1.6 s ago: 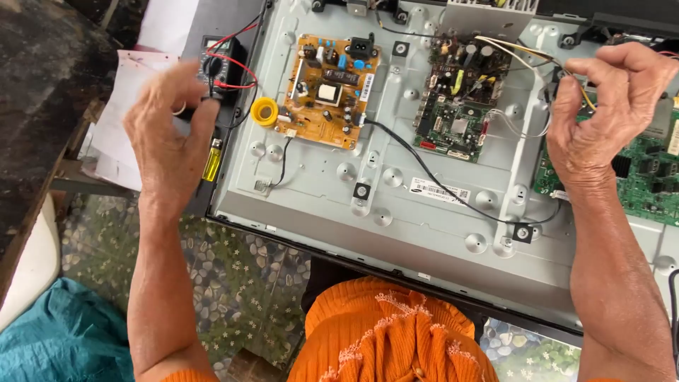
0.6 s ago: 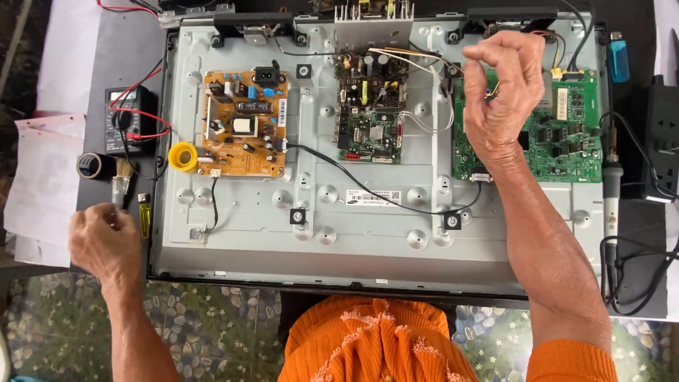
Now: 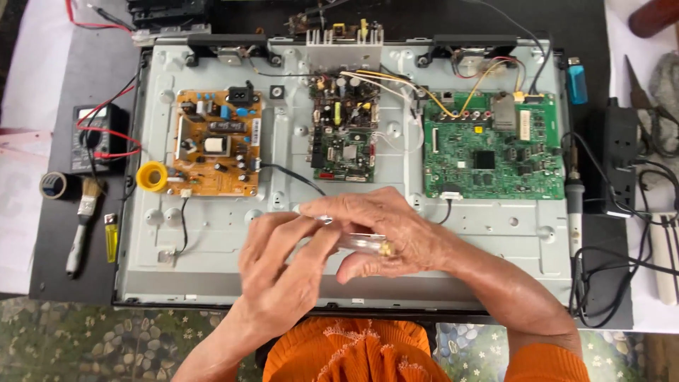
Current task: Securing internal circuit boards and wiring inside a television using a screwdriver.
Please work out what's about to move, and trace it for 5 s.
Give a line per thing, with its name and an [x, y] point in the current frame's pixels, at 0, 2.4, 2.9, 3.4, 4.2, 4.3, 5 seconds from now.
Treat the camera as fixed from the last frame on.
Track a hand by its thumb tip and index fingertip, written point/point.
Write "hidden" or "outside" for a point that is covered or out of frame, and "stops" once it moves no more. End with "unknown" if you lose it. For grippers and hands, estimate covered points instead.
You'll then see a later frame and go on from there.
clear-handled tester screwdriver with brass cap: [352, 240] [381, 140] [404, 131] [398, 128] [392, 133] [385, 135] [396, 123]
right hand: [342, 280]/[310, 207] [365, 141]/[366, 132] [386, 130]/[386, 119] [391, 130]/[387, 117] [382, 135]/[385, 125] [374, 136]/[377, 125] [383, 118]/[380, 110]

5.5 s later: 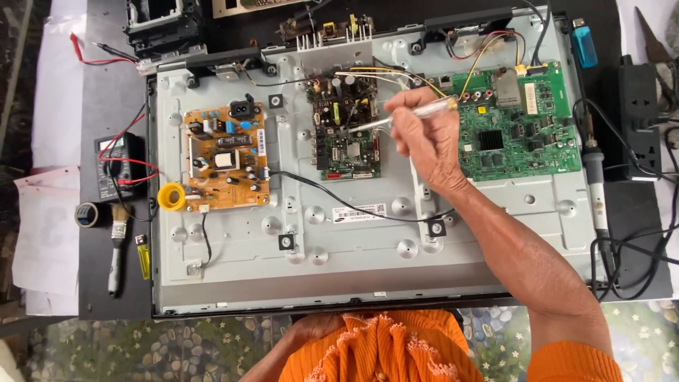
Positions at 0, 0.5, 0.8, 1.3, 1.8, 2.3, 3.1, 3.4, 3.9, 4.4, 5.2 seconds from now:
clear-handled tester screwdriver with brass cap: [406, 116] [391, 122] [381, 129] [390, 128] [392, 133] [328, 129] [281, 91] [280, 92] [277, 85] [250, 69] hidden
left hand: [348, 311]/[359, 305] [322, 320]/[342, 326] [290, 347]/[330, 327] [257, 206]/[194, 146] [263, 209]/[207, 142] [228, 163]/[196, 136] [196, 113]/[192, 112] [194, 112]/[193, 113] [187, 111]/[192, 115] stops
right hand: [399, 110]/[390, 112] [384, 123]/[381, 120] [374, 133]/[373, 127] [380, 127]/[379, 121] [377, 131]/[378, 124] [325, 137]/[317, 132] [273, 94]/[271, 91] [273, 93]/[270, 91] [267, 85]/[266, 84] [242, 70]/[243, 69] [240, 77]/[224, 62]

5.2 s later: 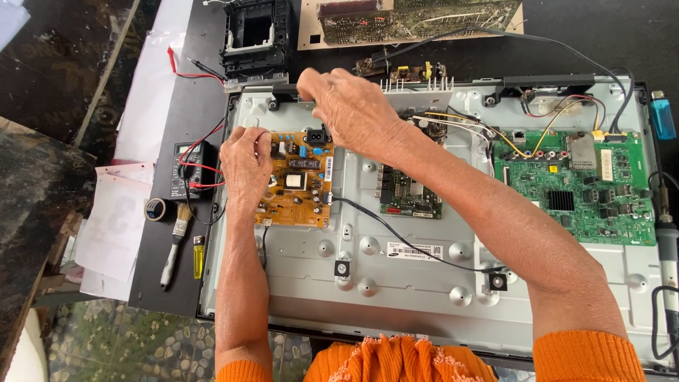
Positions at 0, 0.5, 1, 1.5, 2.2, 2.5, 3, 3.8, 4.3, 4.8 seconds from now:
right hand: [323, 110]/[316, 98] [314, 114]/[308, 104] [302, 109]/[300, 94] [299, 106]/[316, 90] [303, 101]/[313, 96] [320, 108]/[295, 93] [291, 120]/[299, 105] [282, 117]/[287, 109] [286, 121]/[292, 105] [301, 104]/[292, 95]

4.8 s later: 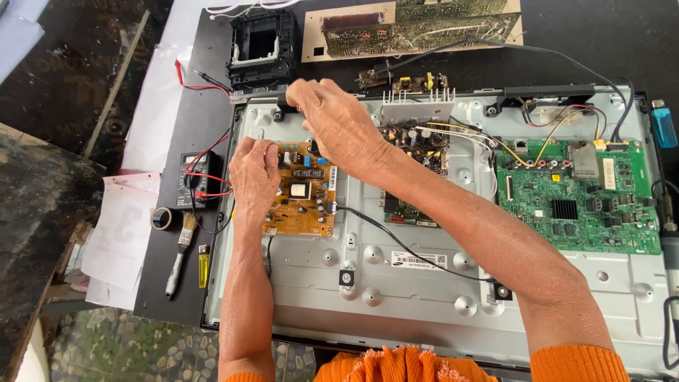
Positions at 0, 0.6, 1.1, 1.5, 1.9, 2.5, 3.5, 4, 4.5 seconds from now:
clear-handled tester screwdriver with brass cap: hidden [299, 115] [310, 116] [311, 114] [320, 113] [318, 115] [318, 117] [316, 119] [310, 116]
left hand: [271, 146]/[273, 149] [278, 142]/[281, 130] [320, 127]/[320, 134] [315, 133]/[320, 122] [321, 131]/[326, 126] [325, 128]/[324, 122] [329, 131]/[319, 129] [326, 130]/[319, 128] [322, 131]/[313, 133]

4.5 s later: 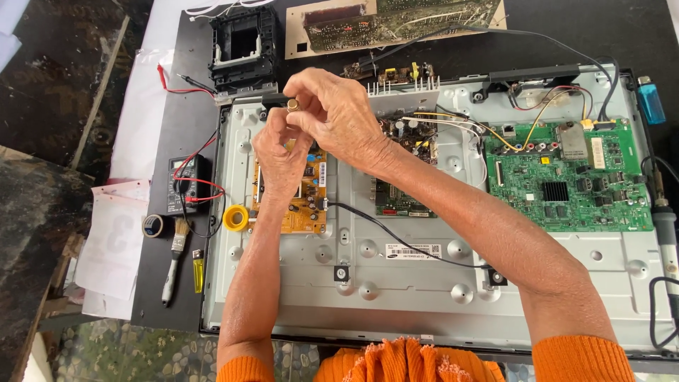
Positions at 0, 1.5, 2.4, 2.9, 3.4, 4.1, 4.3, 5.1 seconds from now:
clear-handled tester screwdriver with brass cap: [293, 109] [294, 118] [294, 121] [293, 124] [290, 125] [290, 119] [289, 117] [302, 114]
left hand: [307, 125]/[297, 127] [308, 131]/[299, 134] [301, 131]/[299, 120] [306, 129]/[301, 121] [309, 127]/[300, 120] [310, 132]/[308, 133] [308, 128]/[303, 131] [308, 135]/[309, 133]
right hand: [297, 115]/[291, 100] [294, 120]/[293, 112] [293, 120]/[281, 124] [291, 122]/[280, 119] [282, 124]/[274, 118] [288, 117]/[278, 114] [286, 120]/[284, 108] [295, 111]/[291, 108]

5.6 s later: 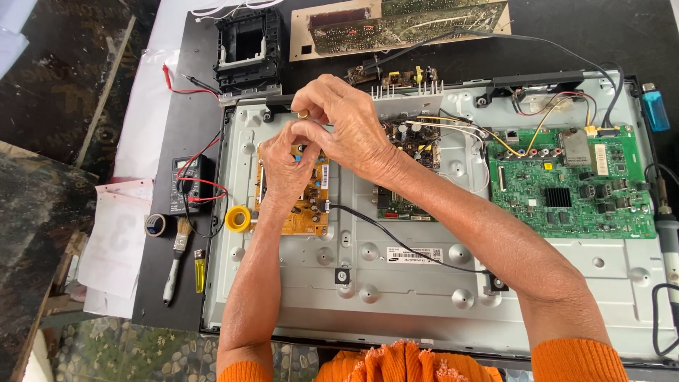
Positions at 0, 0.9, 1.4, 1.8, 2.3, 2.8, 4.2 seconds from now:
left hand: [320, 133]/[314, 137] [317, 135]/[312, 142] [314, 135]/[312, 143] [315, 136]/[314, 142] [315, 135]/[312, 143] [320, 134]/[317, 143] [323, 141]/[319, 113]

